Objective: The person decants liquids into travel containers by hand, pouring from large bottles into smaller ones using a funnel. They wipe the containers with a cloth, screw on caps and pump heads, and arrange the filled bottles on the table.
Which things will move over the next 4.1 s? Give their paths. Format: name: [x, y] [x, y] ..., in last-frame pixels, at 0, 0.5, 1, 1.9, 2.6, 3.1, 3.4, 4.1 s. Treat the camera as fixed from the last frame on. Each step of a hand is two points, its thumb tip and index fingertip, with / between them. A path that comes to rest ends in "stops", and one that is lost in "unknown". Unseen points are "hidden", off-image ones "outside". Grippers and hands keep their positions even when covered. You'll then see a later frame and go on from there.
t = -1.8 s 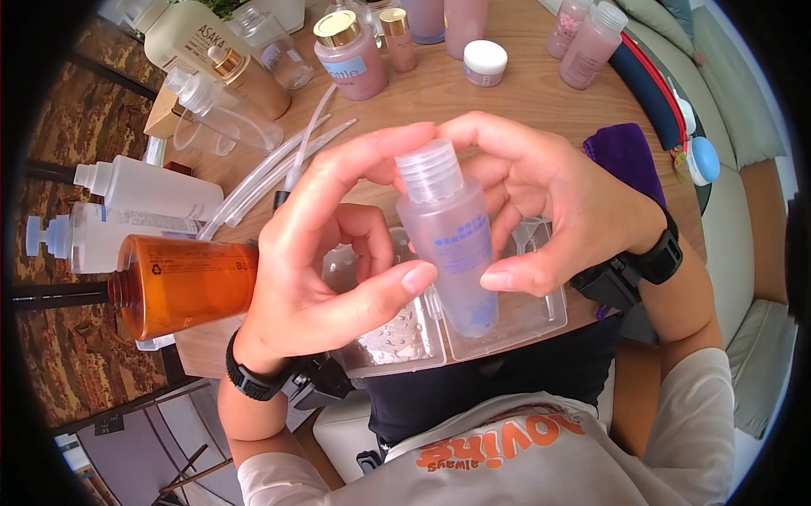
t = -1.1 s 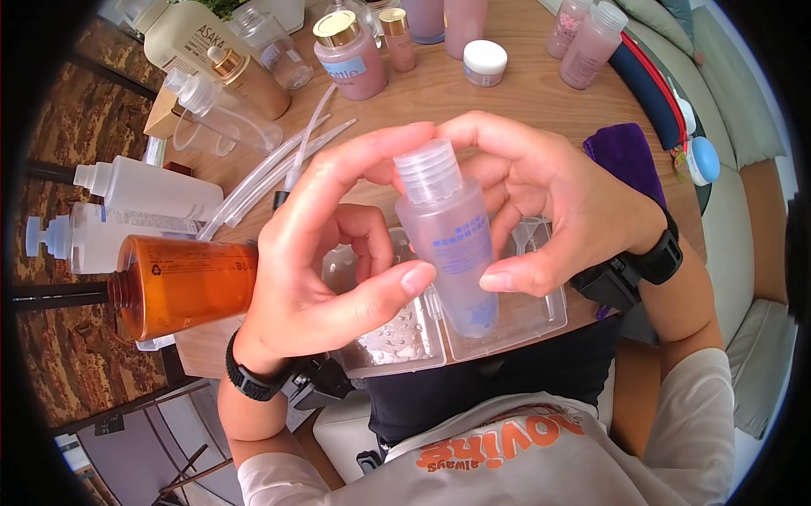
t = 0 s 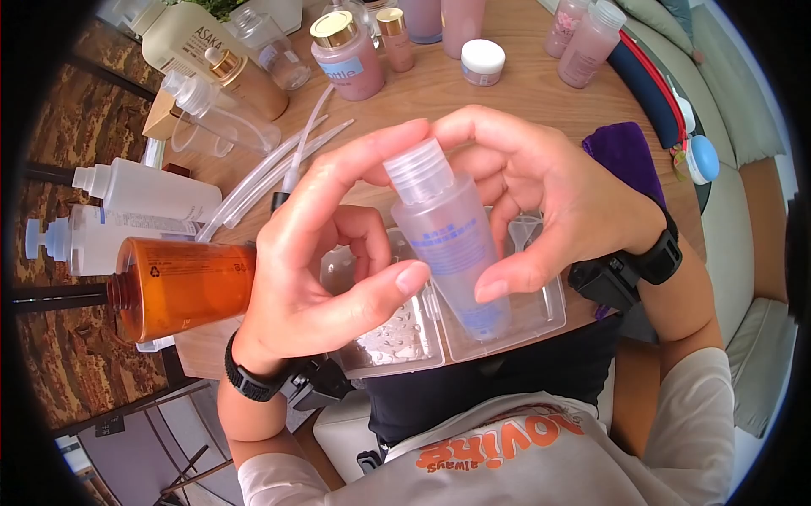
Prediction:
small frosted travel bottle with blue text: [454, 256] [453, 256] [456, 254] [453, 254] [453, 253] [456, 252] [477, 269] [459, 303]
small translucent screw cap: [418, 171] [419, 171] [425, 167] [421, 165] [422, 166] [418, 189] [430, 267] hidden
left hand: [422, 272]/[382, 135] [425, 272]/[384, 136] [420, 272]/[382, 130] [419, 270]/[374, 129] [424, 271]/[376, 132] [436, 285]/[379, 139] [442, 327]/[433, 199] [428, 320]/[362, 309]
right hand: [481, 301]/[411, 159] [480, 302]/[412, 157] [486, 293]/[409, 155] [478, 289]/[411, 154] [477, 287]/[411, 153] [485, 298]/[414, 175] [495, 320]/[441, 249] [477, 338]/[427, 287]

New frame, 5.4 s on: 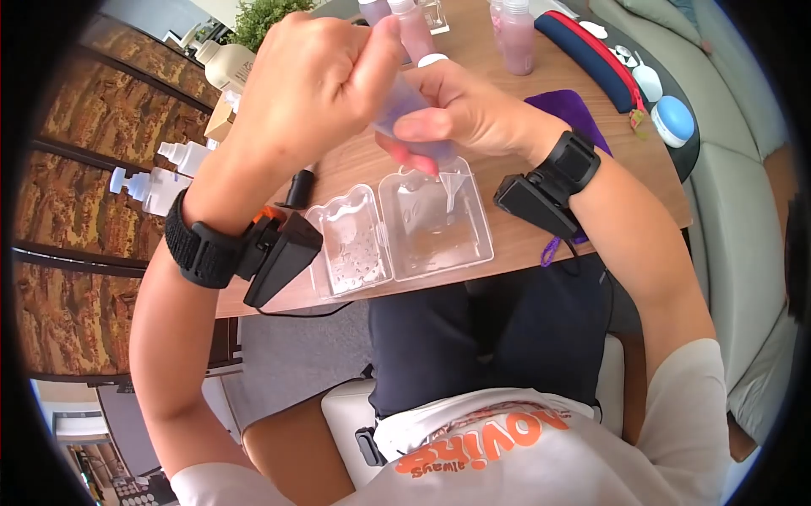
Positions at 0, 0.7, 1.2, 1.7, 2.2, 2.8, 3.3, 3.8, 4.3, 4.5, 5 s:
small frosted travel bottle with blue text: [411, 120] [387, 120] [377, 110] [371, 110] [405, 69] [408, 72] [381, 148] [389, 191] [384, 190] stops
small translucent screw cap: hidden [338, 106] [331, 95] [333, 69] [347, 146] stops
small clear plastic funnel: [451, 187] [451, 187] [451, 187] [451, 187] [451, 187] [453, 192] [425, 228] [333, 148] [361, 172] [363, 176] [370, 174]
left hand: [392, 36]/[348, 82] [345, 112]/[358, 88] [337, 92]/[341, 85] [329, 69]/[342, 66] [352, 151]/[353, 134] [431, 204]/[438, 178] [378, 253]/[383, 242] [302, 189]/[307, 175] [345, 215]/[347, 158] [301, 208]/[259, 123] [189, 255]/[164, 251]
right hand: [388, 131]/[378, 142] [363, 142]/[362, 140] [358, 136]/[353, 123] [358, 136]/[351, 110] [373, 72]/[373, 54] [377, 69]/[376, 56] [380, 170]/[348, 121] [406, 213]/[356, 179] [408, 214]/[356, 182] [407, 212]/[356, 181] [396, 215]/[348, 171]

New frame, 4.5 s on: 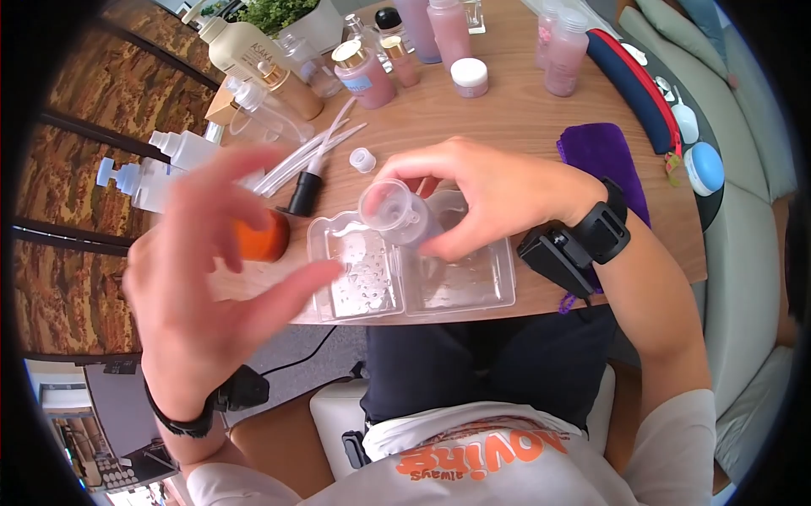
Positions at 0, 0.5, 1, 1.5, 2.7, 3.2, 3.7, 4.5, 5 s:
large amber bottle: [253, 235] [253, 235] [201, 238] [205, 229] [292, 234] [309, 220] [318, 217] [316, 213] [319, 210]
left hand: [313, 254]/[262, 147] [179, 265]/[153, 258] [251, 230]/[208, 210] [252, 228]/[211, 214] [331, 282]/[238, 211] [313, 278]/[245, 201] [305, 276]/[255, 197] [288, 274]/[251, 193] [289, 275]/[251, 191]
right hand: [432, 253]/[375, 209] [423, 261]/[368, 199] [408, 253]/[370, 180] [406, 247]/[371, 184] [405, 244]/[376, 190] [407, 246]/[381, 194] [410, 247]/[385, 198] [415, 243]/[385, 195] [417, 244]/[388, 195]

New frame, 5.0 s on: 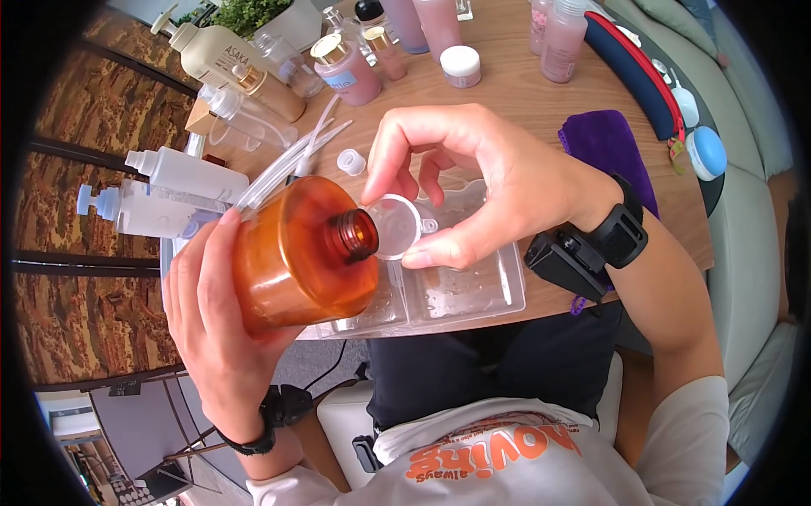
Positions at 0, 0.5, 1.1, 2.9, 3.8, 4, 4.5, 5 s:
large amber bottle: [300, 257] [299, 256] [295, 251] [288, 248] [285, 247] [284, 247] [283, 249] [260, 249]
left hand: [282, 297]/[228, 215] [283, 296]/[225, 212] [274, 290]/[218, 205] [274, 280]/[210, 196] [252, 281]/[205, 191] [245, 279]/[205, 189] [272, 295]/[214, 193] [259, 301]/[180, 203]

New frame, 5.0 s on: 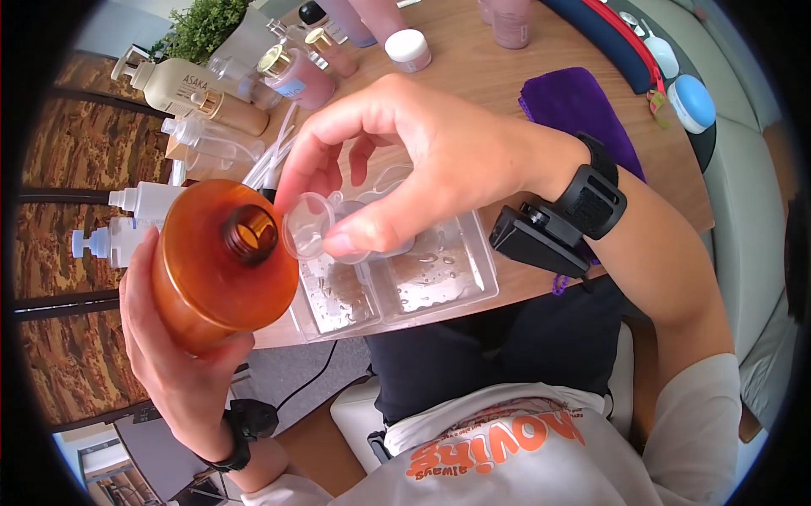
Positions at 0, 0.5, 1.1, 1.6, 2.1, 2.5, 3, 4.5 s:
left hand: [232, 314]/[144, 239] [210, 316]/[147, 232] [234, 312]/[147, 236] [227, 310]/[141, 238] [202, 318]/[138, 236] [206, 316]/[136, 237] [209, 313]/[130, 233] [209, 309]/[125, 229]

